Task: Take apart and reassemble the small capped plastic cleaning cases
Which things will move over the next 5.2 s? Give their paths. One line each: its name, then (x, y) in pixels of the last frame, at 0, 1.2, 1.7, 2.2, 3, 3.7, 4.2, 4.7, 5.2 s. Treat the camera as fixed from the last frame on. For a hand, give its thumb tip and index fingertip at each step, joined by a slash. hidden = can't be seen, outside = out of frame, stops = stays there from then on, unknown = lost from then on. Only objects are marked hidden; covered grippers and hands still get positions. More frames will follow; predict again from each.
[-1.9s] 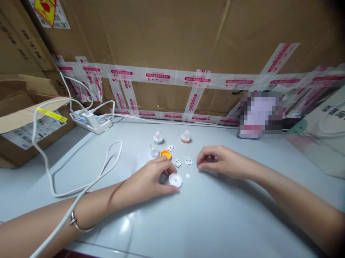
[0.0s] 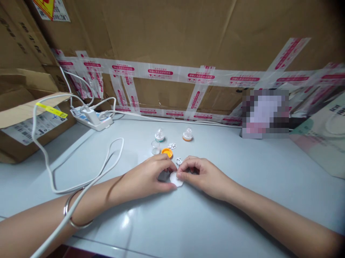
left hand: (175, 184)/(177, 176) (175, 184)/(178, 176) (174, 184)/(176, 178) (175, 184)/(179, 174) (174, 177)/(175, 179) (172, 179)/(178, 182) (172, 180)/(179, 181) (158, 165)/(161, 162) (160, 161)/(162, 165)
right hand: (178, 173)/(177, 177) (182, 176)/(179, 175) (181, 179)/(178, 182) (185, 180)/(179, 181) (182, 185)/(177, 182) (183, 184)/(177, 180) (184, 183)/(178, 180) (182, 183)/(179, 174) (179, 183)/(174, 173)

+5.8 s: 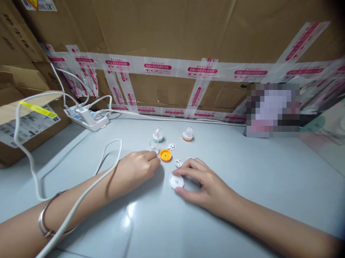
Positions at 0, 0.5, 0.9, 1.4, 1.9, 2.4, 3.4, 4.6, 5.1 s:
tiny translucent white disc: hidden hidden hidden hidden hidden hidden hidden (191, 172) (180, 182)
tiny translucent white disc: (167, 173) (174, 180) (176, 182) hidden hidden hidden hidden hidden hidden
left hand: (154, 164)/(153, 168) (172, 184)/(175, 188) (174, 187)/(177, 190) (167, 194)/(176, 190) (163, 193)/(178, 193) (165, 192)/(175, 193) (180, 197)/(177, 180) (177, 192)/(181, 179) (177, 194)/(182, 180)
right hand: (178, 188)/(171, 177) (175, 193)/(174, 176) (176, 197)/(178, 179) (175, 196)/(178, 180) (175, 196)/(180, 181) (175, 195)/(182, 181) (187, 174)/(189, 168) (194, 173)/(189, 176) (190, 187)/(183, 186)

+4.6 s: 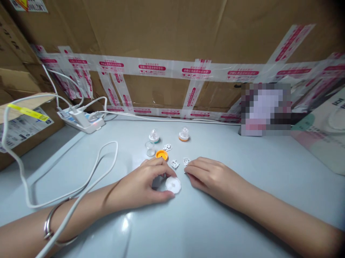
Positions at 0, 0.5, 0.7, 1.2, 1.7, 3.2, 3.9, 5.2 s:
orange round cap: (162, 156) (162, 156) (162, 156) (162, 156) (162, 156) (162, 157) (163, 150) (176, 181)
tiny translucent white disc: (186, 172) (175, 183) (175, 183) hidden hidden hidden hidden hidden
left hand: (173, 194)/(177, 180) (172, 195)/(178, 181) (173, 194)/(178, 180) (173, 195)/(177, 181) (171, 193)/(180, 179) (162, 163)/(164, 157) (158, 145)/(166, 153) (178, 190)/(182, 173)
right hand: (189, 173)/(185, 177) (185, 188)/(178, 187) (186, 186)/(179, 188) (182, 193)/(174, 187) (181, 192)/(174, 187) (180, 188)/(175, 181) (179, 186)/(180, 169) (174, 195)/(177, 178)

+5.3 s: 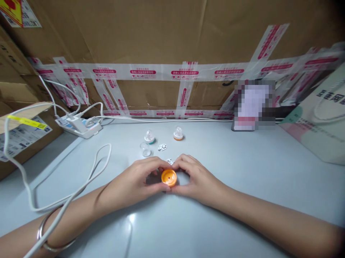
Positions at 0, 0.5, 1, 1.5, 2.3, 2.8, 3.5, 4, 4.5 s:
white perforated holder stem: (162, 148) (162, 148) (162, 148) (162, 148) (162, 148) (162, 148) (168, 153) (166, 159) (167, 167)
white slotted basket flap: (170, 161) (170, 161) (170, 161) (170, 161) (170, 161) (160, 162) (156, 157) (160, 158) (162, 165)
left hand: (169, 187)/(175, 172) (166, 185)/(177, 178) (169, 187)/(170, 180) (167, 186)/(172, 176) (163, 166)/(175, 162) (158, 166)/(162, 168) (158, 159)/(158, 160) (160, 161)/(165, 147) (163, 169)/(165, 164)
right hand: (167, 190)/(170, 175) (168, 194)/(169, 176) (172, 188)/(167, 175) (172, 189)/(168, 175) (188, 144)/(185, 147) (175, 145)/(172, 145) (172, 158)/(169, 157) (165, 161)/(168, 157) (164, 162)/(165, 164)

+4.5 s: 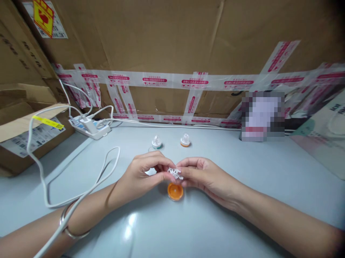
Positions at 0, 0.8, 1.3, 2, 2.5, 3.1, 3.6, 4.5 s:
white perforated holder stem: (177, 173) (176, 174) (174, 169) (175, 168) (170, 163) (167, 166) (174, 169) (175, 170)
white slotted basket flap: (171, 171) (172, 172) (171, 168) (173, 166) (168, 161) (166, 165) (173, 169) (173, 171)
white slotted basket flap: hidden hidden hidden hidden hidden (183, 169) (176, 168) (176, 170)
left hand: (174, 176)/(176, 171) (173, 177)/(179, 171) (173, 172)/(172, 171) (175, 171)/(172, 168) (173, 167)/(173, 164) (171, 172)/(168, 168) (173, 175)/(176, 169) (170, 175)/(176, 170)
right hand: (175, 169)/(175, 171) (176, 171)/(175, 171) (175, 171)/(176, 171) (179, 173)/(179, 176) (179, 166)/(175, 162) (181, 166)/(188, 165) (177, 162)/(183, 165) (174, 173)/(177, 159)

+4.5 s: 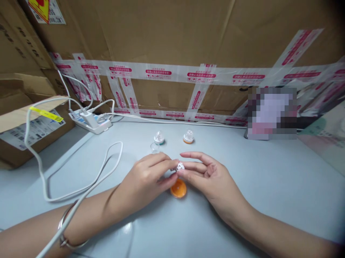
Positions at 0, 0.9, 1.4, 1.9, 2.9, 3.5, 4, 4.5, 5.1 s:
clear plastic cup: (155, 148) (155, 148) (155, 148) (155, 148) (155, 148) (175, 165) (180, 179) stops
white perforated holder stem: (180, 168) (176, 170) (177, 183) (180, 185) (178, 182) (178, 180) stops
white slotted basket flap: (178, 168) (174, 170) (176, 182) hidden hidden hidden hidden hidden hidden
white slotted basket flap: (181, 167) (179, 171) (179, 183) hidden hidden hidden hidden hidden hidden
left hand: (175, 172)/(181, 167) (176, 176)/(182, 171) (178, 185)/(180, 185) (175, 185)/(182, 190) (178, 191)/(183, 178) (176, 172)/(177, 153) (180, 188)/(182, 182) (183, 190)/(184, 170) (177, 190)/(181, 159)
right hand: (179, 171)/(182, 156) (184, 179)/(184, 165) (179, 200)/(177, 187) (179, 199)/(176, 186) (178, 196)/(177, 183) (181, 193)/(177, 182) (180, 191)/(176, 182) (179, 193)/(178, 185) (180, 192)/(175, 180)

